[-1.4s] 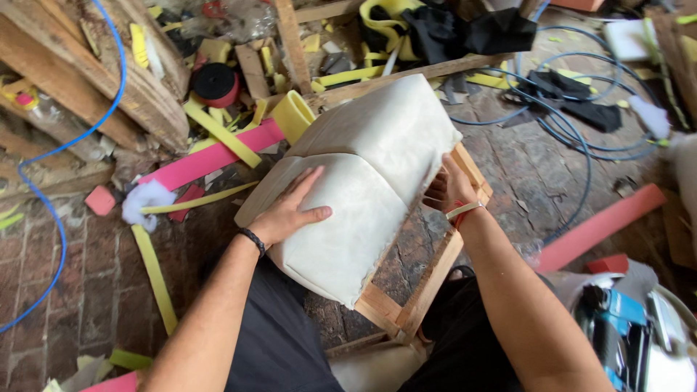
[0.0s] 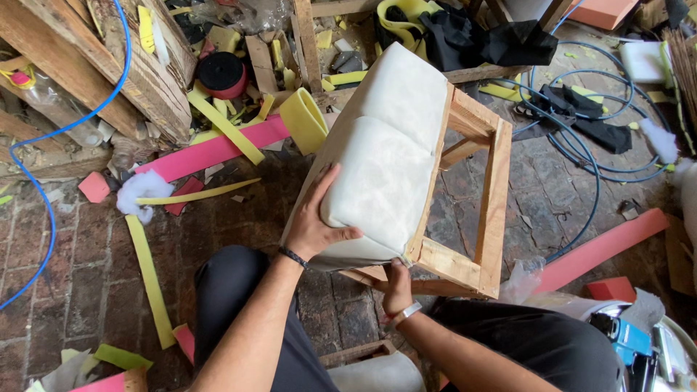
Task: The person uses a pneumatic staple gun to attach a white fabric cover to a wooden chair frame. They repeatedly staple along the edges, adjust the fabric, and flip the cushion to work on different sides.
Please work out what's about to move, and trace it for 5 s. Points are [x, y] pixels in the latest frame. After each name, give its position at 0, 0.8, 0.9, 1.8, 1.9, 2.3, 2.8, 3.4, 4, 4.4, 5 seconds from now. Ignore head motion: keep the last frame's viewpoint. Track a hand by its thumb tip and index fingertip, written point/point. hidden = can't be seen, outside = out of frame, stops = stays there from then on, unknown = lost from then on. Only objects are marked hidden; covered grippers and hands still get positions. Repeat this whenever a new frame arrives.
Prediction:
wooden chair frame with white cushion: [401, 174] [408, 182] [410, 185] [394, 221] [393, 223] [384, 234] [365, 236] [358, 235] [362, 236] [363, 235] [370, 234]
blue pneumatic staple gun: [632, 354] [632, 354] [632, 354] [632, 354] [632, 354] [632, 354] [615, 389] [541, 237] [533, 240] [524, 240] [511, 248]
left hand: [356, 235]/[332, 165] [380, 236]/[360, 175] [371, 211]/[355, 175] [301, 186]/[307, 177] [329, 192]/[317, 171] [426, 207]/[446, 142] [448, 200]/[453, 127] [442, 194]/[449, 117] [429, 201]/[459, 132] [431, 202]/[462, 132] [426, 210]/[446, 132]
right hand: [392, 251]/[380, 244] [436, 238]/[435, 246] [423, 246]/[414, 259] [392, 229]/[377, 231] [388, 233]/[374, 233] [479, 284]/[486, 274] [586, 382]/[631, 390] [495, 229]/[505, 233] [495, 234]/[503, 240] [490, 236]/[502, 240] [482, 245]/[498, 244]

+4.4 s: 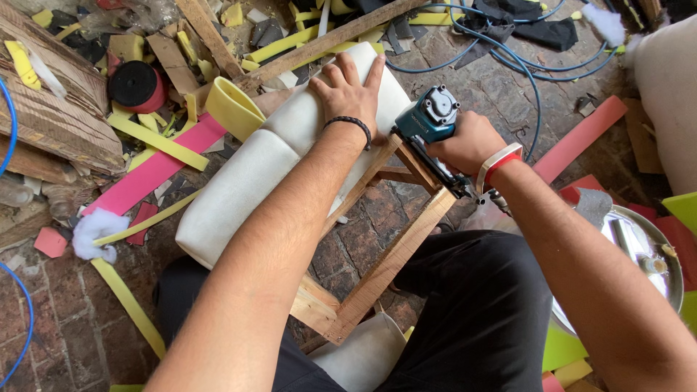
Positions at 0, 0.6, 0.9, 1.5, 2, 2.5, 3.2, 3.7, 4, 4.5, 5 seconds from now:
wooden chair frame with white cushion: [316, 191] [322, 188] [322, 185] [326, 183] [329, 178] [333, 174] [342, 159] [346, 154] stops
blue pneumatic staple gun: [436, 134] [423, 146] [415, 147] [406, 161] [397, 167] [382, 176] [363, 201] [370, 207] [365, 214] [357, 221] [342, 235]
left hand: [373, 137]/[378, 53] [370, 146]/[361, 58] [365, 161]/[362, 65] [358, 169]/[369, 71] [349, 166]/[367, 69] [345, 156]/[339, 60] [342, 186]/[312, 93] [330, 168]/[325, 96] [331, 171]/[326, 96] [330, 199]/[334, 105] [330, 207]/[339, 111]
right hand: [433, 151]/[447, 152] [427, 161]/[443, 156] [419, 159]/[437, 154] [410, 171]/[431, 165] [410, 179]/[429, 169] [402, 187]/[418, 176] [387, 196]/[399, 196] [391, 197]/[404, 204] [391, 202]/[402, 211] [384, 210]/[401, 216] [376, 218]/[389, 221]

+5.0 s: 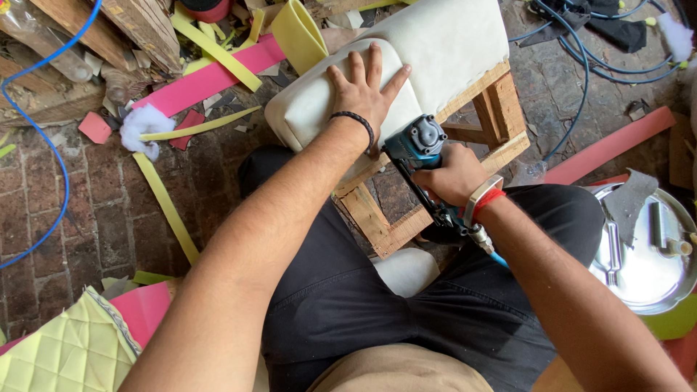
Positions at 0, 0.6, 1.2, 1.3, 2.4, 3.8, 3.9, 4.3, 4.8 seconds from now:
wooden chair frame with white cushion: [403, 109] [401, 110] [402, 109] [402, 108] [405, 102] [402, 117] [408, 121] [406, 136] [397, 131]
blue pneumatic staple gun: [425, 163] [416, 169] [407, 172] [407, 170] [396, 175] [571, 159] [679, 179] [694, 259] [611, 247]
left hand: [373, 159]/[406, 63] [365, 160]/[382, 61] [356, 161]/[385, 65] [352, 155]/[375, 54] [354, 144]/[373, 40] [355, 161]/[366, 56] [351, 168]/[359, 67] [341, 176]/[336, 82] [343, 169]/[334, 77]
right hand: [419, 176]/[430, 182] [412, 183]/[422, 188] [405, 181]/[415, 187] [405, 182]/[416, 188] [398, 191]/[408, 192] [542, 166]/[546, 169] [627, 173]/[628, 180] [661, 246]/[664, 244] [582, 252]/[620, 236]

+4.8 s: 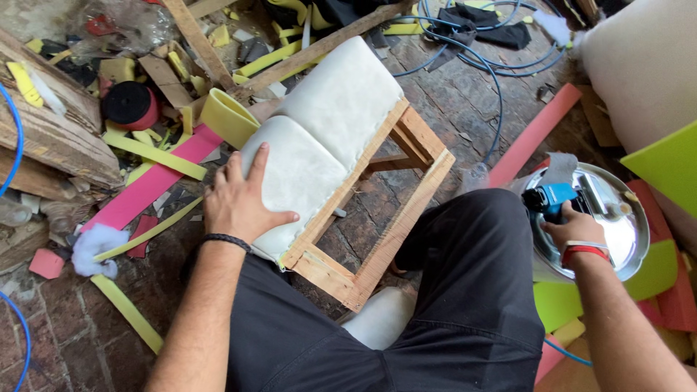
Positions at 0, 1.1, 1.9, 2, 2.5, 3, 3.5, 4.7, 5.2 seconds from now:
wooden chair frame with white cushion: [332, 172] [329, 171] [327, 172] [328, 173] [356, 106] [337, 115] [326, 144] [313, 168] [306, 198]
left hand: [295, 220]/[262, 144] [276, 187]/[240, 154] [211, 211]/[231, 196] [210, 211]/[232, 195] [219, 188]/[243, 172] [285, 157]/[238, 144] [218, 168]/[218, 154] [219, 223]/[238, 215] [303, 157]/[270, 122]
right hand: [540, 224]/[566, 199] [394, 117]/[374, 126] [392, 108]/[372, 102] [391, 104]/[370, 99] [441, 68]/[427, 58] [356, 148]/[352, 146] [341, 173]/[370, 187] [351, 166]/[325, 177] [334, 204]/[326, 226]

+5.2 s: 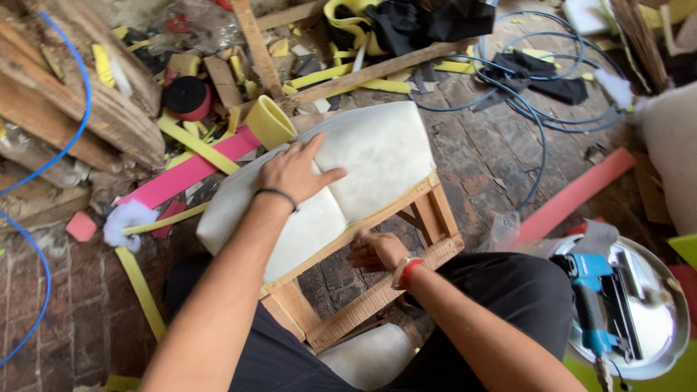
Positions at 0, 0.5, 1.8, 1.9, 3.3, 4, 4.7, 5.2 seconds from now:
blue pneumatic staple gun: [595, 296] [591, 298] [459, 195] [460, 194] [497, 209] [521, 212] [488, 210] [471, 209]
left hand: [342, 176]/[317, 137] [408, 189]/[416, 116] [405, 172]/[418, 111] [404, 176]/[420, 113] [453, 215]/[450, 171] [468, 289]/[463, 233] [435, 197]/[440, 206] [420, 196]/[440, 217]
right hand: [363, 227]/[350, 247] [564, 306]/[612, 295] [448, 201]/[453, 211] [448, 200]/[453, 210] [496, 210]/[473, 188] [527, 217]/[514, 225] [493, 212]/[470, 194] [480, 210]/[452, 194]

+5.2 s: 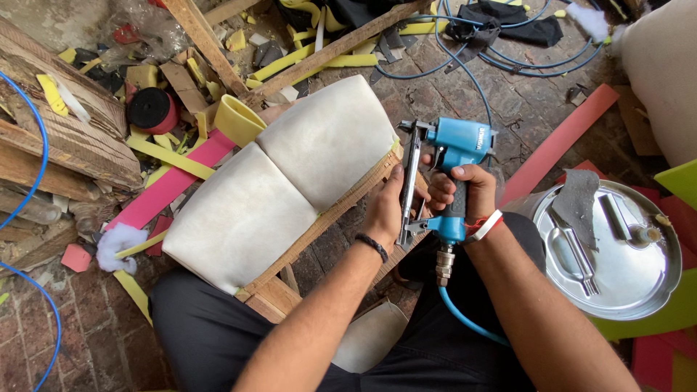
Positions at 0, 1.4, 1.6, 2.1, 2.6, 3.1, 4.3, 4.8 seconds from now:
wooden chair frame with white cushion: [300, 201] [286, 196] [295, 195] [301, 202] [289, 200] [289, 199] [304, 200] [309, 198]
blue pneumatic staple gun: [446, 172] [411, 198] [415, 197] [423, 212] [418, 209] [413, 211] [432, 156] [436, 154]
left hand: [395, 167]/[420, 185] [240, 113]/[215, 129] [259, 117]/[240, 132] [363, 120]/[344, 104] [383, 150]/[380, 154] [389, 173]/[399, 168] [376, 142]/[378, 73] [384, 150]/[385, 74]
right hand: [456, 171]/[428, 160] [408, 189]/[404, 195] [415, 191]/[412, 195] [416, 207]/[416, 215] [411, 200]/[414, 209] [407, 203]/[409, 210] [424, 169]/[430, 172] [429, 169]/[438, 178]

